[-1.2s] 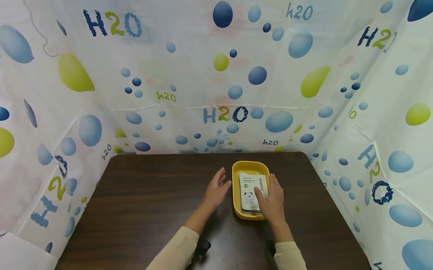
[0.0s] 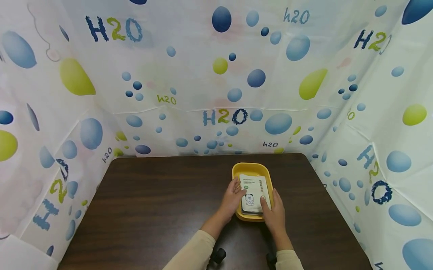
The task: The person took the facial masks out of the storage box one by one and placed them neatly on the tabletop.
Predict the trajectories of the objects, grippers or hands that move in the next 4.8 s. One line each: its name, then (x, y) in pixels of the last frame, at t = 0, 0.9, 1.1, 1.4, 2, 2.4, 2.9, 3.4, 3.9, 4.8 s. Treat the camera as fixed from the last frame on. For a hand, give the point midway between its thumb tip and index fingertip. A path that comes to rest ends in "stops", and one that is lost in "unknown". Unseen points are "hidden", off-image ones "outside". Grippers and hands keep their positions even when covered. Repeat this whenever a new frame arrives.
white facial mask packet with panda picture: (254, 194) (255, 193) (255, 192) (256, 191) (257, 193) (255, 192) (253, 189) (246, 184) (232, 173) (214, 179)
left hand: (237, 183) (242, 185) (242, 185) (243, 185) (245, 186) (243, 185) (239, 183) (231, 179) (216, 169) (199, 175)

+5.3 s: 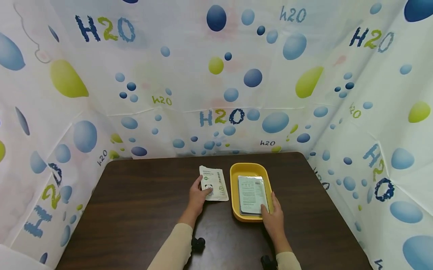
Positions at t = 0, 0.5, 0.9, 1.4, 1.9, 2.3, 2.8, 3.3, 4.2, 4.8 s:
left hand: (202, 181) (205, 187) (206, 188) (208, 187) (206, 182) (208, 174) (213, 168) (224, 171) (236, 178) (240, 180)

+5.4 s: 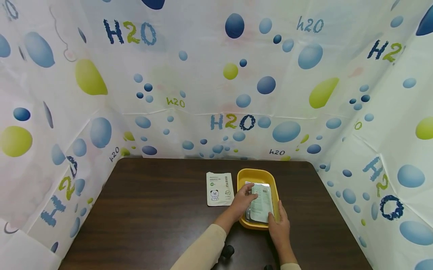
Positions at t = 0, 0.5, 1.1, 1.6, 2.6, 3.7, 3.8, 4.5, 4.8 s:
pale green facial mask packet: (261, 202) (261, 204) (260, 205) (261, 204) (250, 190) (228, 170) (223, 169) (203, 170) (198, 179)
left hand: (251, 188) (254, 194) (253, 192) (253, 192) (242, 180) (215, 161) (211, 160) (192, 161) (187, 169)

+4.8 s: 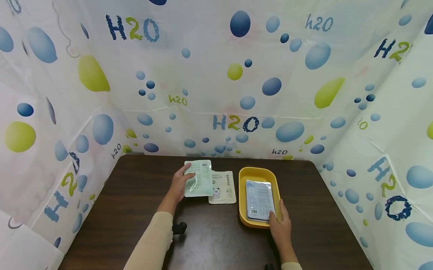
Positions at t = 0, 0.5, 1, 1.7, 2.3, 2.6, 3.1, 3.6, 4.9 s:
pale green facial mask packet: (198, 178) (192, 187) stops
left hand: (188, 168) (184, 178) (185, 186) (185, 186) (181, 184) (182, 182) (180, 176) (187, 171) (228, 172)

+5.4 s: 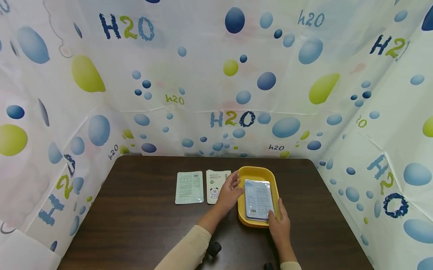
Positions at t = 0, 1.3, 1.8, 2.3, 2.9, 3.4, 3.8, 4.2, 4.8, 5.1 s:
light blue facial mask packet: (258, 200) (259, 199) (262, 200) (263, 201) (260, 195) (251, 187) (238, 176) (225, 165) (207, 159) (195, 157)
left hand: (236, 179) (251, 189) (253, 192) (256, 195) (249, 189) (239, 181) (225, 170) (210, 161) (192, 155) (179, 153)

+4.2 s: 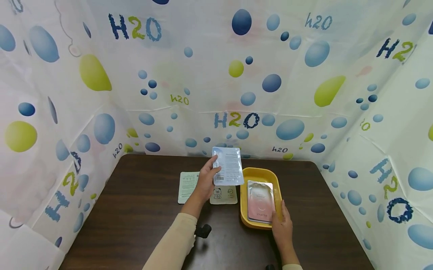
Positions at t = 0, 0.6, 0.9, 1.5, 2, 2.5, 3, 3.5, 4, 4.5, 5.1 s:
light blue facial mask packet: (228, 166) (211, 159) (199, 157) (177, 164) (167, 175) (163, 184) stops
left hand: (213, 161) (196, 155) (183, 153) (163, 159) (155, 171) (153, 182) (154, 187) (158, 188) (161, 184) (169, 177) (193, 170)

